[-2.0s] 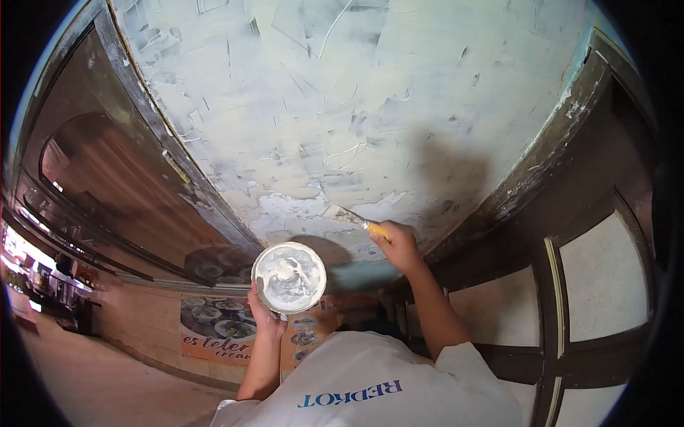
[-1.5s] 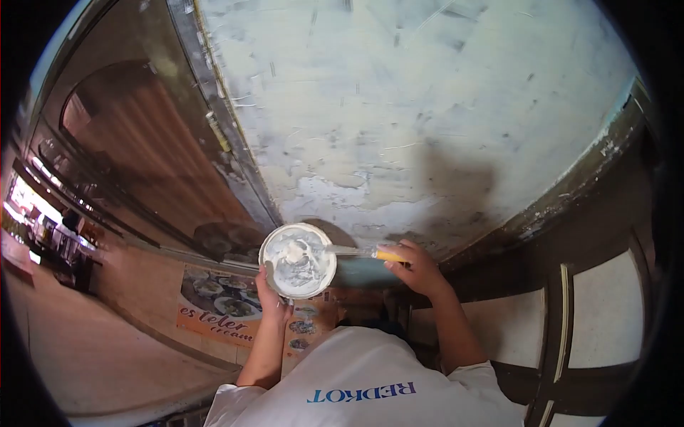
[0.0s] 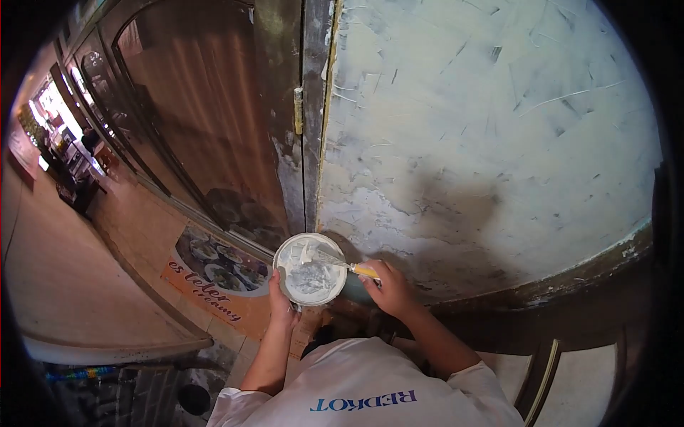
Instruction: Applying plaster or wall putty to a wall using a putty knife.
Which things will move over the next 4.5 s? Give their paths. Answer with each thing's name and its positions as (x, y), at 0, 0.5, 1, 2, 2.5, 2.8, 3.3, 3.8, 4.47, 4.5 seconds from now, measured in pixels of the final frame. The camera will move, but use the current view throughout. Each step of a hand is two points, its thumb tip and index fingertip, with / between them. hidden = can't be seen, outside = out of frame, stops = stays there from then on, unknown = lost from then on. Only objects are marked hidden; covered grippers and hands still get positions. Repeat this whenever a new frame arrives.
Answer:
round white putty tub: hidden (288, 251) (298, 257) (303, 275) (297, 275) (298, 276) (294, 278) (295, 280) (291, 271) (291, 272)
yellow-handled putty knife: (346, 266) (320, 249) (333, 249) (355, 234) (350, 253) (349, 247) (346, 245) (336, 253) (347, 254) (348, 256)
right hand: (363, 281)/(364, 267) (333, 256)/(330, 245) (351, 262)/(348, 246) (364, 250)/(368, 237) (360, 265)/(362, 252) (357, 262)/(360, 251) (349, 255)/(355, 250) (347, 263)/(352, 256) (357, 265)/(360, 255) (359, 268)/(361, 259)

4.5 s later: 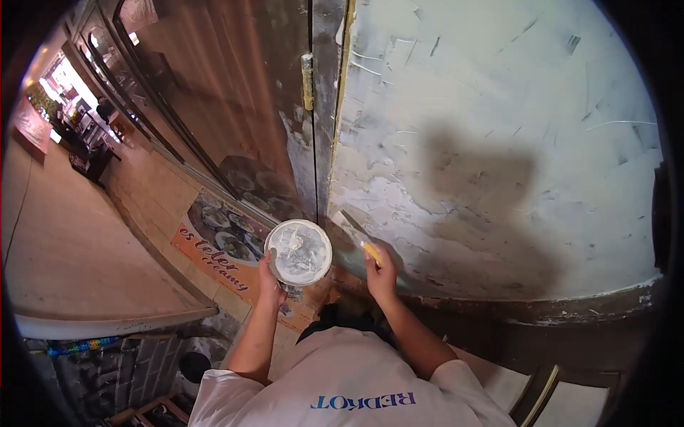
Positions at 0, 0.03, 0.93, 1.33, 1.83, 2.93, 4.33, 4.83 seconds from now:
round white putty tub: (298, 253) (298, 253) (313, 259) (310, 253) (308, 253) (281, 264) (289, 260) (295, 260)
yellow-handled putty knife: (359, 239) (359, 242) (334, 262) (344, 258) (343, 252) (349, 239) (348, 230) (361, 233)
left hand: (266, 250)/(282, 244) (266, 249)/(282, 243) (284, 258)/(292, 248) (276, 253)/(294, 245) (276, 251)/(294, 245) (253, 265)/(267, 259) (261, 259)/(276, 254) (266, 258)/(280, 252)
right hand: (368, 252)/(372, 242) (370, 256)/(373, 247) (350, 272)/(345, 264) (359, 275)/(361, 261) (360, 268)/(360, 261) (354, 251)/(356, 238) (357, 246)/(361, 233) (369, 250)/(373, 237)

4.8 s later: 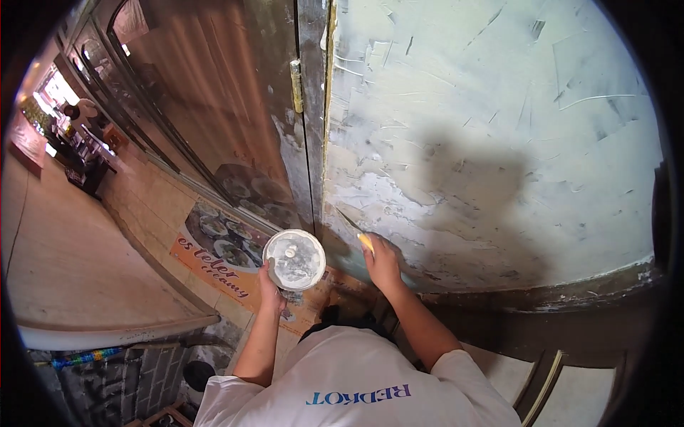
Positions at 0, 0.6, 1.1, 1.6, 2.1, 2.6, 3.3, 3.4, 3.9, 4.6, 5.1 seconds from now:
round white putty tub: (294, 260) (294, 263) (291, 267) (296, 267) (301, 264) (310, 260) (315, 261) (316, 261) (319, 262) (327, 261) (331, 262)
yellow-handled putty knife: (357, 231) (351, 238) (341, 237) (348, 229) (373, 241) (392, 253) (381, 242) (394, 251) (402, 260) (364, 275) (362, 271)
left hand: (265, 260)/(279, 254) (265, 261)/(280, 255) (264, 267)/(278, 260) (268, 266)/(281, 260) (273, 262)/(285, 256) (282, 257)/(296, 252) unknown
right hand: (366, 247)/(369, 234) (363, 252)/(365, 240) (353, 250)/(355, 238) (356, 246)/(359, 236) (379, 256)/(384, 246) (398, 266)/(402, 256) (391, 257)/(395, 246) (402, 265)/(406, 255) (406, 274)/(411, 264) (378, 285)/(375, 290) (374, 287)/(376, 273)

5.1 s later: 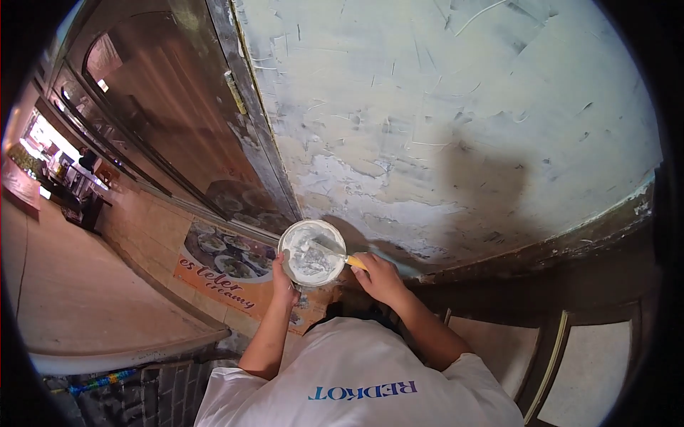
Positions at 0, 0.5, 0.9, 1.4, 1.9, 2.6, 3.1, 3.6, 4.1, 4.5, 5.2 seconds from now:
round white putty tub: (312, 253) (314, 256) (317, 253) (316, 262) (304, 263) (301, 259) (298, 264) (302, 262) (308, 260) (305, 265) (310, 262)
yellow-handled putty knife: (341, 256) (349, 250) (351, 251) (356, 244) (358, 239) (368, 236) (356, 239) (359, 222) (375, 231) (363, 229) (364, 220)
left hand: (280, 252)/(296, 245) (281, 254)/(299, 247) (287, 258)/(303, 249) (289, 270)/(302, 261) (277, 268)/(291, 260) (272, 261)/(287, 255) (271, 267)/(283, 260) (275, 263)/(290, 256) (280, 260)/(296, 255) (277, 266)/(290, 261) (283, 262)/(298, 257)
right hand: (355, 271)/(356, 257) (366, 260)/(366, 253) (365, 262)/(366, 248) (365, 256)/(364, 245) (367, 251)/(369, 238) (376, 248)/(379, 237) (367, 250)/(367, 239) (370, 236)/(372, 225) (384, 245)/(386, 233) (372, 243)/(374, 231) (376, 238)/(379, 225)

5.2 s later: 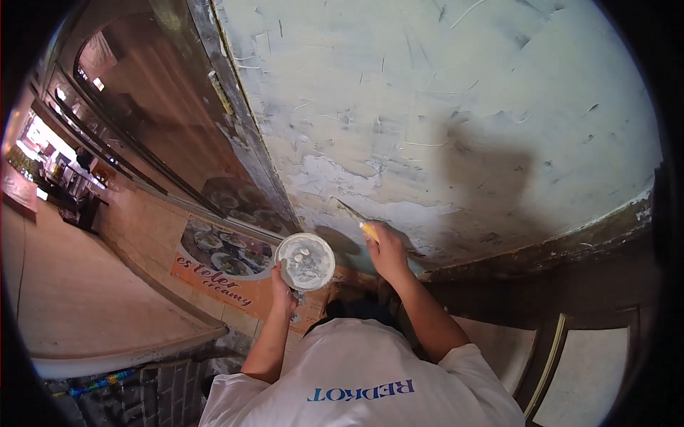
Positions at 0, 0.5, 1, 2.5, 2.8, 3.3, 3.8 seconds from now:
yellow-handled putty knife: (358, 220) (371, 229) (336, 264) (370, 223) (362, 220) (355, 261) (337, 263)
right hand: (371, 238)/(373, 224) (381, 245)/(383, 233) (349, 274)/(349, 259) (379, 235)/(384, 225) (374, 235)/(378, 224) (369, 265)/(370, 259) (352, 271)/(351, 260)

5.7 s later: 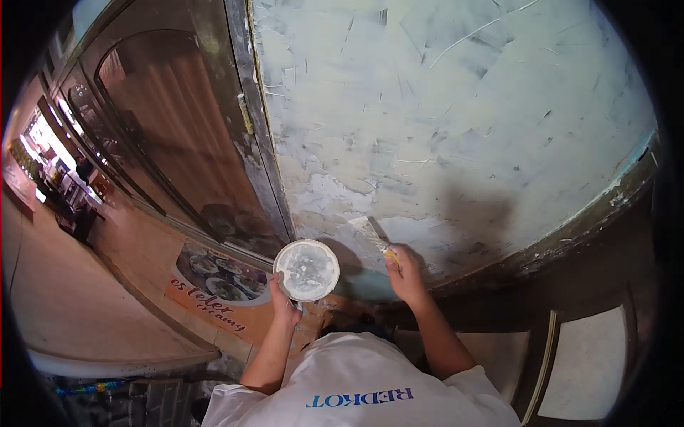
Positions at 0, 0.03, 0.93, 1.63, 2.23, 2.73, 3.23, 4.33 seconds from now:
yellow-handled putty knife: (378, 243) (374, 242) (359, 233) (400, 246) (396, 246) (396, 245) (378, 239) (349, 258)
right hand: (388, 257)/(391, 248) (386, 258)/(389, 250) (367, 249)/(377, 238) (403, 258)/(412, 254) (403, 259)/(411, 252) (400, 257)/(408, 251) (390, 253)/(397, 246) (362, 271)/(361, 257)

